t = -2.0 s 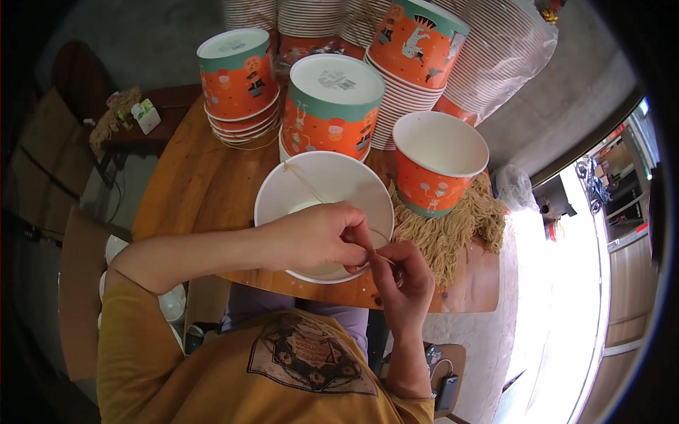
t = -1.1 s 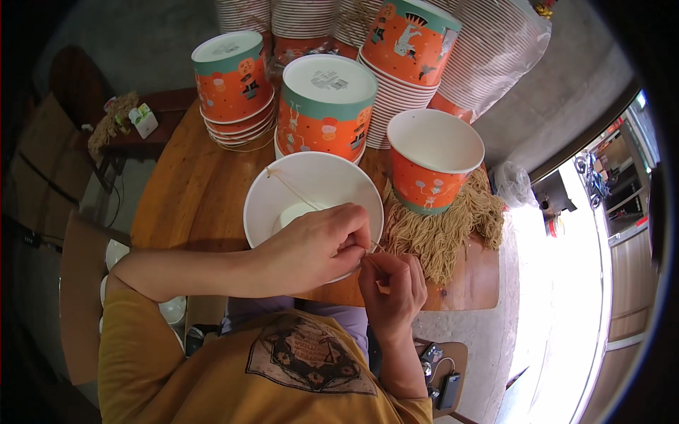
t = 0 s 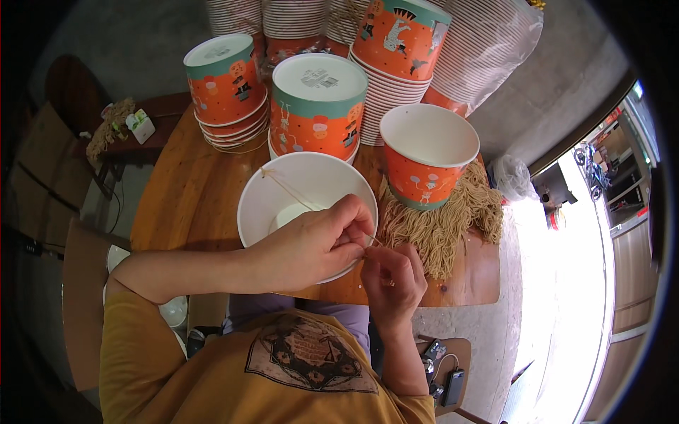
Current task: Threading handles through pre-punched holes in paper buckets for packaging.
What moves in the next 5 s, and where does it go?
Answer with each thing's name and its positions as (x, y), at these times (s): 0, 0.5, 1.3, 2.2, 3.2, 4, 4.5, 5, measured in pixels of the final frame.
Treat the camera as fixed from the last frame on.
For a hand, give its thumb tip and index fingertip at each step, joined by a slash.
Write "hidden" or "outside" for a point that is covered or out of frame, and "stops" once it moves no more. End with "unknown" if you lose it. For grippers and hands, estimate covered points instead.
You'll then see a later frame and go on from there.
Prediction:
orange paper bucket: (307, 209) (309, 208) (315, 208) (314, 208) (308, 218) (288, 209) (264, 209) (121, 180)
tan twine handle: (307, 204) (308, 205) (314, 204) (319, 201) (340, 217) (321, 202) (308, 199) hidden
left hand: (359, 248)/(359, 228) (360, 258)/(368, 235) (349, 261)/(347, 256) (346, 256)/(344, 247) (309, 290)/(316, 277) (291, 269)/(306, 264) (283, 286)/(285, 270) (125, 143)/(127, 129)
right hand: (370, 258)/(373, 251) (369, 258)/(376, 253) (373, 260)/(379, 258) (378, 271)/(383, 269) (367, 238)/(369, 230) (326, 218)/(335, 217) (314, 209)/(323, 204) (236, 149)/(242, 156)

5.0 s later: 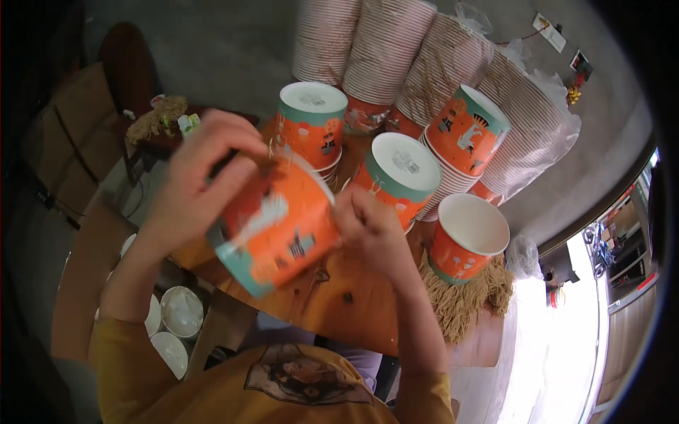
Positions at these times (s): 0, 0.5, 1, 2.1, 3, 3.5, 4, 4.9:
orange paper bucket: (276, 223) (314, 110) (316, 122) stops
orange paper bucket: (468, 237) (468, 237) (468, 237) (422, 272) (419, 273) (413, 271) (392, 267) (397, 268)
tan twine handle: hidden hidden hidden hidden hidden (426, 333) (417, 313) (405, 319)
left hand: (247, 169)/(255, 158) (250, 195)/(254, 187) (330, 243)/(337, 235) (402, 321)/(425, 311) (402, 344)/(420, 332) (429, 323)/(437, 304) (397, 326)/(403, 310) (403, 322)/(422, 312)
right hand: (338, 209)/(339, 215) (339, 143)/(331, 151) (361, 274)/(363, 260) (395, 338)/(400, 331) (408, 345)/(413, 341) (427, 339)/(432, 334) (417, 317)/(420, 319) (406, 323)/(408, 326)

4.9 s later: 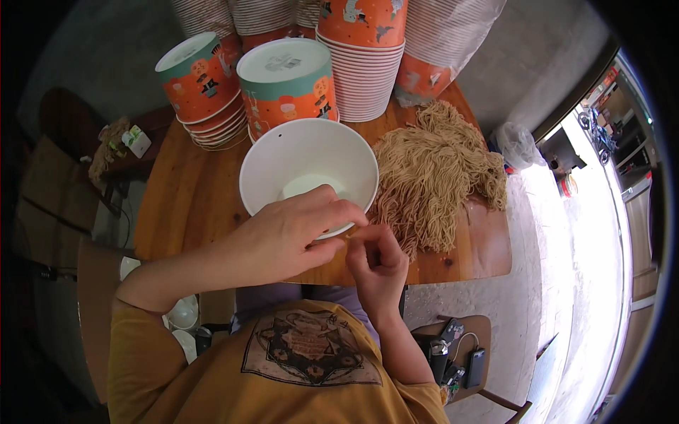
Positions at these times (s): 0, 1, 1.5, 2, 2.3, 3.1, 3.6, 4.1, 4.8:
tan twine handle: (348, 237) (351, 239) (352, 233) (346, 233) hidden hidden hidden hidden (340, 260)
left hand: (336, 242)/(355, 223) (331, 252)/(339, 236) (327, 243)/(334, 219) (329, 242)/(337, 217) (333, 231)/(340, 219) (341, 221)/(336, 222) (344, 220)/(339, 219) (332, 226)/(335, 226) (328, 264)/(331, 251)
right hand: (351, 241)/(355, 245) (350, 250)/(348, 254) (349, 241)/(355, 245) (345, 236)/(349, 239) (347, 234)/(353, 238) (348, 234)/(360, 237) (351, 234)/(360, 237) (345, 236)/(353, 239) (341, 260)/(339, 262)

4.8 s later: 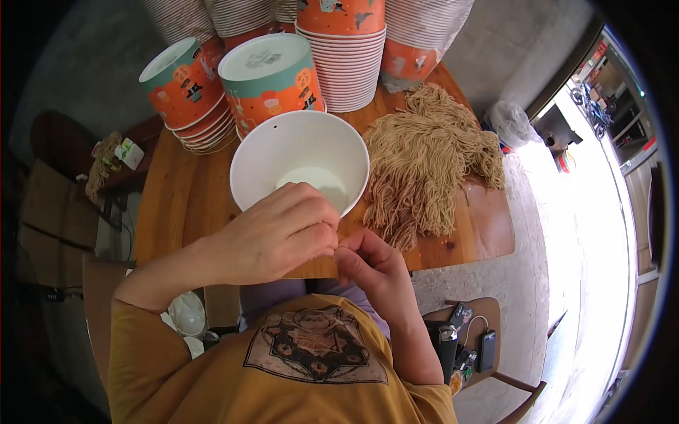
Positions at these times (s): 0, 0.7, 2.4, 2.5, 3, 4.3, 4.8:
orange paper bucket: (299, 171) (298, 172) (281, 186) (282, 184) (287, 181) (291, 210) (236, 187)
tan twine handle: (336, 251) (336, 229) (352, 224) (353, 221) (332, 202) (323, 238) (292, 175)
left hand: (324, 257)/(326, 243) (317, 233)/(321, 209) (338, 220)/(330, 219) (337, 217)/(330, 217) (310, 188)/(303, 189) (332, 203)/(332, 204) (290, 191)/(294, 193)
right hand: (338, 251)/(336, 254) (339, 233)/(349, 237) (347, 229)/(357, 226) (346, 227)/(357, 225) (361, 205)/(362, 192) (340, 208)/(339, 207) (286, 121)/(280, 120)

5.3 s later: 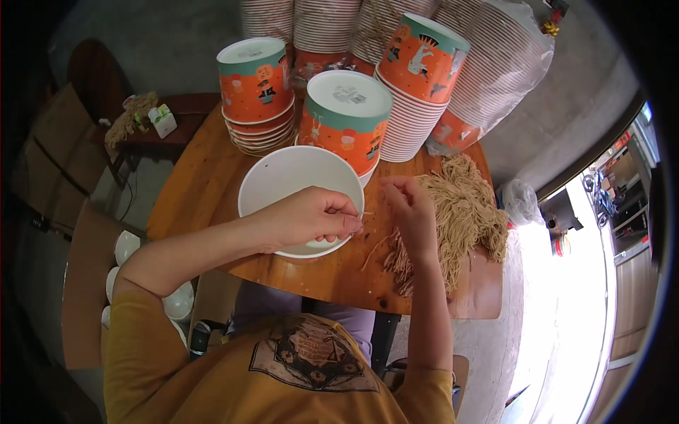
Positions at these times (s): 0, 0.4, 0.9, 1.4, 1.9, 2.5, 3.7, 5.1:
tan twine handle: (367, 220) (363, 224) (340, 235) (360, 232) stops
left hand: (360, 224)/(356, 232) (362, 223)/(358, 232) (356, 220)/(361, 221) (353, 235)/(357, 221) (352, 240)/(359, 221) (358, 238)/(366, 222) (351, 236)/(354, 225) (351, 231)/(354, 219)
right hand: (390, 185)/(385, 177) (369, 231)/(378, 226) (355, 243)/(364, 234) (369, 234)/(374, 220) (369, 238)/(370, 234) (378, 240)/(382, 238) (367, 241)/(376, 238) (364, 235)/(370, 233)

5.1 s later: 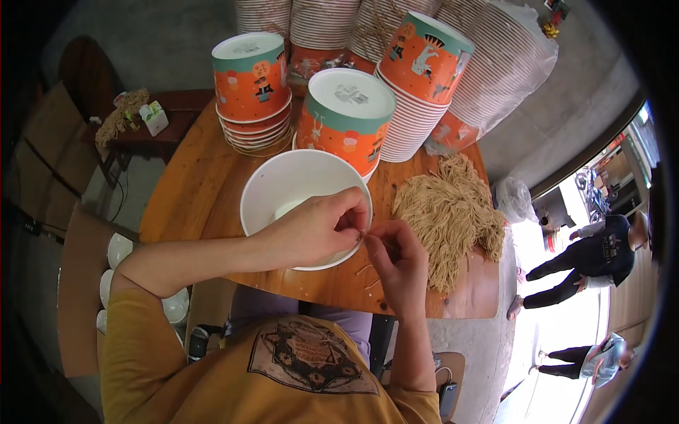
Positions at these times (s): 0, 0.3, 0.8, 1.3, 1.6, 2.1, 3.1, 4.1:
tan twine handle: (365, 240) (373, 249) (371, 262) (364, 246) (367, 240) (372, 240) (372, 240) (370, 246)
left hand: (355, 236)/(358, 224) (356, 237)/(361, 221) (354, 235)/(362, 220) (356, 236)/(365, 219) (358, 239)/(370, 214) (363, 237)/(373, 204) (365, 238)/(377, 206) (360, 241)/(357, 232)
right hand: (368, 239)/(374, 238) (383, 242)/(386, 230) (516, 390)/(483, 395) (362, 251)/(381, 234) (372, 241)/(381, 234) (374, 242)/(384, 239) (374, 242)/(380, 238) (377, 246)/(376, 245)

